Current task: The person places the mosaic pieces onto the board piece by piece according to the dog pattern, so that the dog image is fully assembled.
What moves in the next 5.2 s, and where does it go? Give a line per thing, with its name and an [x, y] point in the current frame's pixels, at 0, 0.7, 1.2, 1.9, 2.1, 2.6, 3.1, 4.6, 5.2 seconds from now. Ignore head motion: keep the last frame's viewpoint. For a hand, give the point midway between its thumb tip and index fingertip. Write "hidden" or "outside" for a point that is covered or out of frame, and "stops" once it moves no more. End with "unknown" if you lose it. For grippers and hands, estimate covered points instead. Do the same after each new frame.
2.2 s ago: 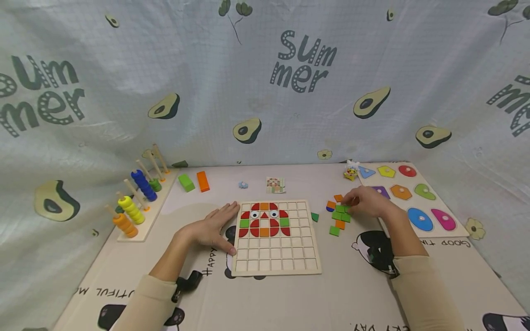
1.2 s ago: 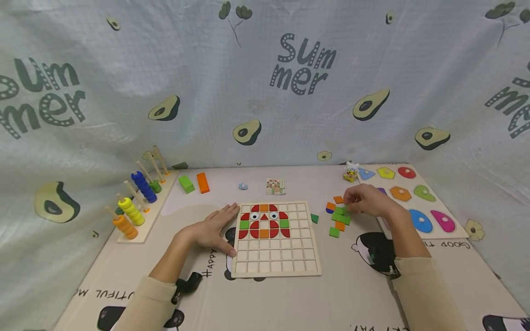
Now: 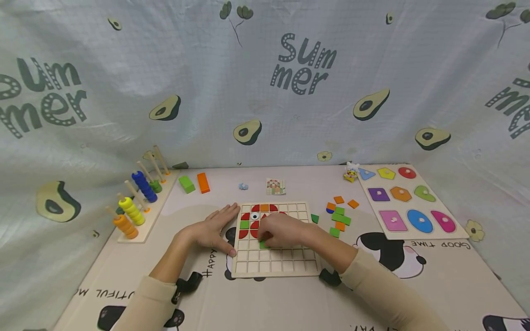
orange square tile: [340, 200] [340, 200] [340, 200] [341, 198] [330, 195] [281, 224] [275, 243] stops
right hand: [257, 245] [296, 199] [331, 196] [334, 198] [323, 195] [275, 222] [268, 241] [346, 202] [343, 202]

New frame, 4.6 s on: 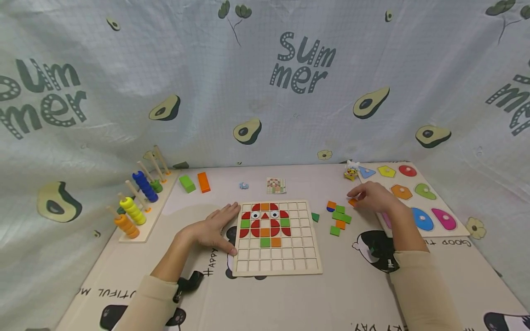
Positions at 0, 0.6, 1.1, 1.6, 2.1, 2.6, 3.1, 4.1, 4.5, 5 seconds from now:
orange square tile: [353, 201] [352, 200] [304, 207] [284, 238] [286, 243] stops
right hand: [346, 201] [343, 201] [299, 207] [278, 238] [278, 241] [303, 198] [328, 204] [311, 215] [311, 218] [312, 220]

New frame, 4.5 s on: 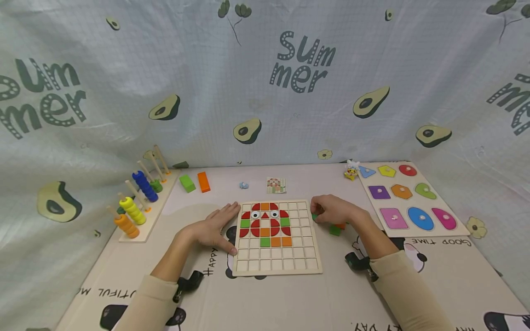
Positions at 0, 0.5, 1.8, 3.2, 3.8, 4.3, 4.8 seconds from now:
dark green quarter-circle tile: [315, 217] [317, 218] [296, 238] stops
right hand: [311, 218] [312, 220] [293, 242] [288, 249] [290, 245] [320, 208] [323, 212]

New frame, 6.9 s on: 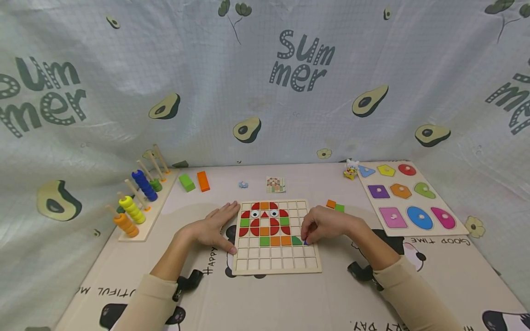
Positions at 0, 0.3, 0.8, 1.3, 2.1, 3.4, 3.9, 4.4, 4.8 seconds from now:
light green square tile: [340, 208] [339, 208] [339, 207] [342, 207] [296, 235] [269, 246] [264, 252] stops
right hand: [301, 242] [306, 219] [333, 207] [337, 207] [294, 233] [263, 246] [256, 251] [274, 228] [320, 203]

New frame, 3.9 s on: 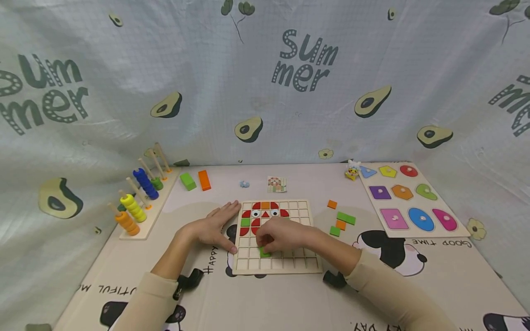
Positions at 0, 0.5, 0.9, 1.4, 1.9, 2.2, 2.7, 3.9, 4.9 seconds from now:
orange square tile: [332, 204] [332, 204] [332, 204] [324, 206] [276, 253] stops
orange square tile: [341, 225] [341, 225] [341, 225] [341, 225] [341, 225] [341, 225] [341, 225] [338, 222] [286, 249]
right hand: [257, 251] [275, 228] [322, 203] [316, 206] [269, 256] [270, 256] [271, 254] [333, 222] [281, 252]

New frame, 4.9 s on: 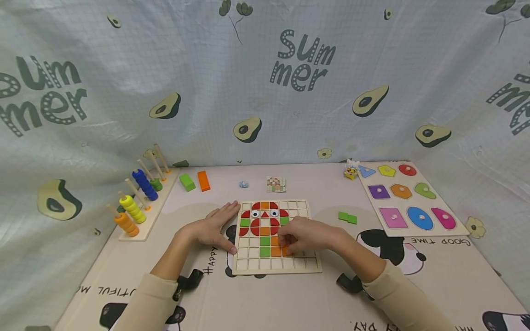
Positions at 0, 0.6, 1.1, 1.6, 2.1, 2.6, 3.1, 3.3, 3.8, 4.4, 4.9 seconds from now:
light green square tile: [343, 216] [343, 216] [342, 216] [342, 215] [313, 225] [297, 249] stops
light green square tile: [352, 219] [352, 219] [352, 219] [352, 219] [352, 219] [352, 219] [352, 219] [352, 219] [352, 218] [352, 218] [334, 212]
right hand: [280, 252] [281, 253] [315, 210] [336, 216] [311, 224] [291, 247] [291, 252] [290, 254] [295, 237] [345, 219] [329, 212]

